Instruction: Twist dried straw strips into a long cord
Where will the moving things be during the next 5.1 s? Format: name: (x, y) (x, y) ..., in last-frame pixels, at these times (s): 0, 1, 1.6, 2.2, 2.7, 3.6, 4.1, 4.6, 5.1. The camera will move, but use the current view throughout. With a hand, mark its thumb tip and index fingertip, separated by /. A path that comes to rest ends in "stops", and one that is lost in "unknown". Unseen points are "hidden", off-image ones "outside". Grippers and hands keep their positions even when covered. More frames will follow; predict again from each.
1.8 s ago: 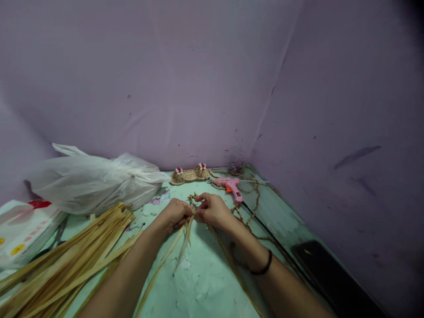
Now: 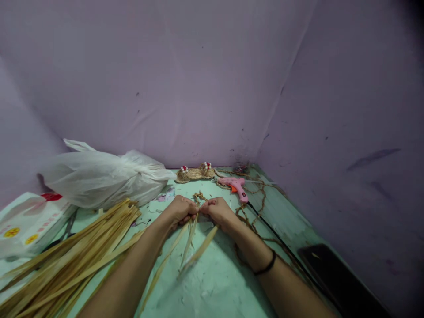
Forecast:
dried straw strip: (203, 246) (200, 253) (211, 252) (224, 263) (204, 264) (255, 263) hidden hidden hidden
left hand: (200, 210)/(196, 216) (199, 223)/(199, 223) (194, 207)/(196, 206) (199, 211)/(197, 213) (198, 212)/(195, 213) (198, 212)/(195, 213) (197, 210)/(194, 211) (198, 209)/(196, 211) (198, 211)/(193, 213)
right hand: (202, 212)/(202, 213) (201, 213)/(201, 216) (202, 212)/(204, 215) (202, 212)/(202, 214) (202, 211)/(203, 215) (208, 194)/(213, 203) (207, 201)/(205, 207) (201, 209)/(203, 216) (199, 214)/(199, 217)

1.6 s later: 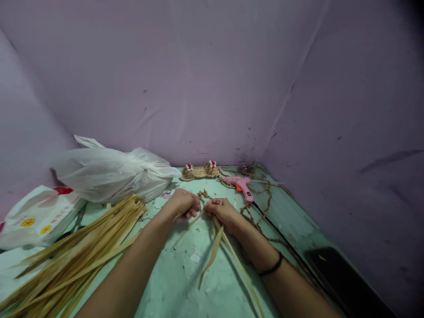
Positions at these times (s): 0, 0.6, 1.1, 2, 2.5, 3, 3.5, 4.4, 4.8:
dried straw strip: (215, 249) (228, 261) (208, 260) (260, 263) hidden hidden hidden hidden hidden
left hand: (199, 204)/(201, 203) (203, 209)/(201, 210) (203, 209)/(199, 211) (202, 209)/(200, 210) (202, 207)/(198, 208) (202, 206)/(200, 208) (202, 209)/(198, 210) (205, 210)/(198, 211) (204, 212)/(201, 212)
right hand: (206, 209)/(209, 213) (206, 210)/(206, 212) (207, 208)/(208, 212) (212, 192)/(218, 201) (211, 199)/(209, 205) (205, 207)/(207, 214) (203, 211)/(203, 215) stops

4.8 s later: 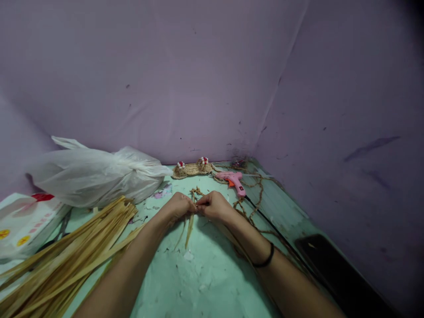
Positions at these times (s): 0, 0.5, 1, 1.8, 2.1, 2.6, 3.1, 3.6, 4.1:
left hand: (197, 210)/(193, 210) (193, 210)/(194, 211) (194, 209)/(188, 208) (194, 206)/(189, 207) (194, 206)/(190, 208) (193, 211)/(190, 213) (191, 211)/(189, 214) (193, 212)/(191, 217) (206, 216)/(203, 216)
right hand: (198, 209)/(194, 211) (200, 207)/(196, 211) (199, 211)/(195, 211) (196, 206)/(195, 202) (195, 206)/(196, 209) (198, 208)/(196, 209) (196, 208)/(197, 212) (198, 208)/(195, 209) (200, 208)/(198, 207)

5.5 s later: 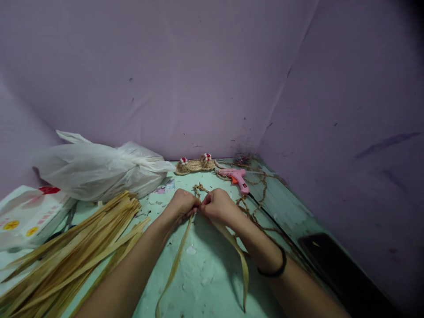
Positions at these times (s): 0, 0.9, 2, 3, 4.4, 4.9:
left hand: (197, 205)/(197, 209) (196, 205)/(196, 205) (196, 213)/(194, 217) (198, 209)/(198, 211) (195, 211)/(195, 213) (196, 216)/(195, 219)
right hand: (203, 209)/(202, 213) (196, 204)/(197, 206) (199, 206)/(199, 207) (199, 210)/(197, 209) (200, 210)/(198, 212) (202, 211)/(199, 213)

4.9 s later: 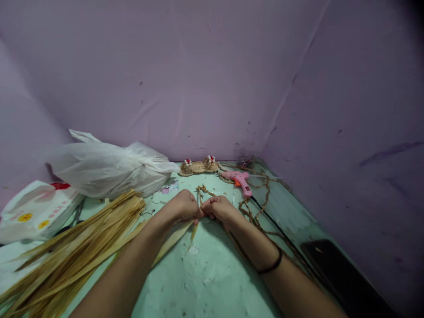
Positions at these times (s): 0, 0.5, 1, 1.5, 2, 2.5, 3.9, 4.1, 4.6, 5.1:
left hand: (199, 217)/(198, 219) (205, 215)/(203, 215) (205, 211)/(205, 214) (198, 213)/(196, 213) (200, 216)/(199, 219) (201, 215)/(195, 216) (208, 223)/(208, 222) (196, 209)/(200, 211) (198, 219)/(198, 221) (200, 217)/(198, 219)
right hand: (205, 211)/(203, 213) (207, 212)/(206, 210) (203, 210)/(203, 208) (209, 212)/(205, 212) (204, 219)/(201, 222) (210, 207)/(205, 207) (203, 217)/(202, 216) (201, 215)/(204, 217) (202, 215)/(196, 218) (211, 217)/(209, 221)

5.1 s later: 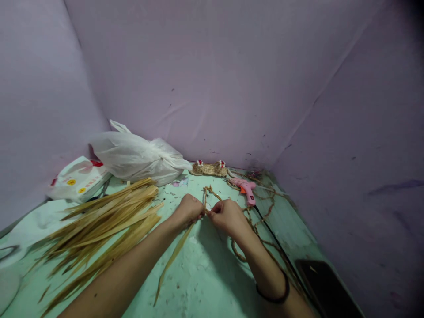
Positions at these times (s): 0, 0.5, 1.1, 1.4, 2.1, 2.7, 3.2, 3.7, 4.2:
left hand: (204, 212)/(202, 214) (203, 211)/(202, 213) (204, 213)/(204, 214) (203, 214)/(201, 214) (202, 214)/(202, 215) (209, 221)/(206, 222) (206, 208)/(207, 209) (203, 214)/(203, 215) (205, 213)/(206, 214)
right hand: (214, 214)/(212, 217) (207, 223)/(200, 226) (207, 217)/(208, 220) (227, 219)/(226, 221) (205, 210)/(208, 214) (209, 213)/(209, 213) (208, 210)/(210, 212) (208, 214)/(207, 214) (222, 221)/(221, 224)

